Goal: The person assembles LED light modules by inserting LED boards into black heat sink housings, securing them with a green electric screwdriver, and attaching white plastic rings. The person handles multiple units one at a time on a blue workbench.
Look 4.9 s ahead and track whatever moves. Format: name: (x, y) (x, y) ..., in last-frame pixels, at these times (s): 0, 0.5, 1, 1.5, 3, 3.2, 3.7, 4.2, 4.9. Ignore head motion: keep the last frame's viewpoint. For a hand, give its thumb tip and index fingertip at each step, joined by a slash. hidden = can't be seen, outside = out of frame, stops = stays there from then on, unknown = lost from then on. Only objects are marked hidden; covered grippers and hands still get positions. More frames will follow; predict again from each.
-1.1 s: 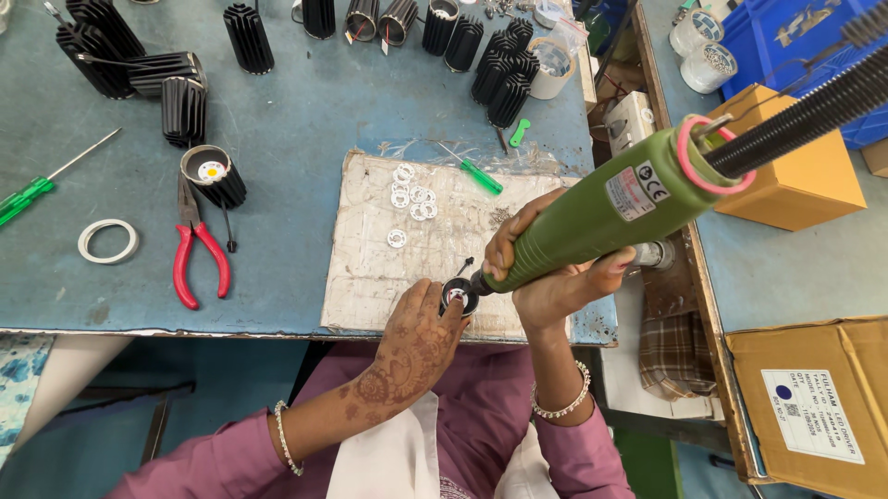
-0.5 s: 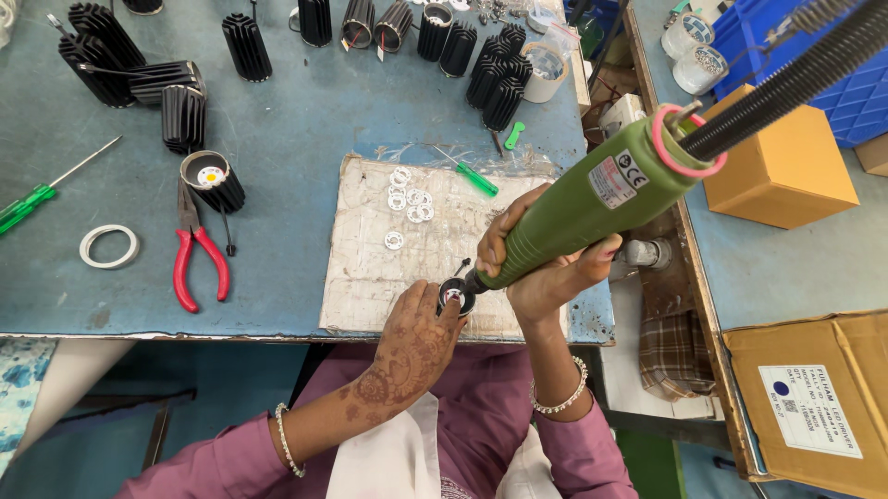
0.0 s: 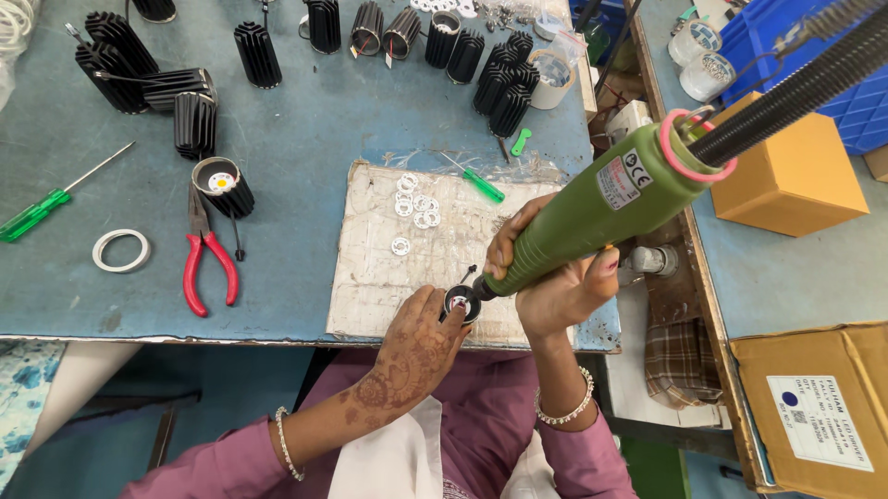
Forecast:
green electric screwdriver: (594, 211) (619, 202) (694, 203) (718, 220) (690, 154) stops
black LED heat sink housing: (462, 304) (465, 309) (464, 332) (466, 322) (462, 342) (461, 341) (461, 341) (461, 341) (460, 348)
left hand: (466, 331)/(458, 303) (467, 337)/(460, 307) (455, 356)/(460, 331) (458, 353)/(457, 328) (447, 370)/(458, 333) (445, 369)/(456, 334) (445, 366)/(458, 335) (436, 355)/(457, 339) (435, 364)/(454, 340)
right hand: (631, 258)/(526, 233) (673, 258)/(540, 236) (813, 267)/(630, 245) (830, 288)/(665, 262) (453, 372)/(469, 323) (452, 373)/(467, 323) (455, 372)/(469, 325) (456, 371)/(470, 326) (454, 376)/(471, 332)

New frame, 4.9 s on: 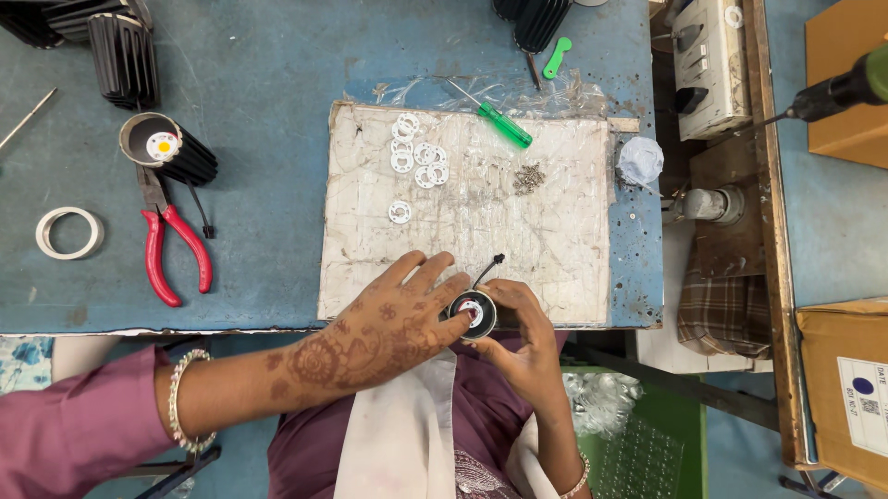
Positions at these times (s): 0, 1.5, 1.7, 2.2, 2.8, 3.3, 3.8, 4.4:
small green hand screwdriver: (498, 119) (498, 119) (498, 119) (498, 119) (509, 137) (551, 333) (525, 328) (526, 354)
right hand: (467, 343)/(487, 294) (467, 342)/(489, 297) (496, 320)/(497, 284) (545, 192)/(548, 173) (515, 161)/(531, 146) (574, 335)/(589, 305) (543, 334)/(557, 309) (536, 365)/(556, 350)

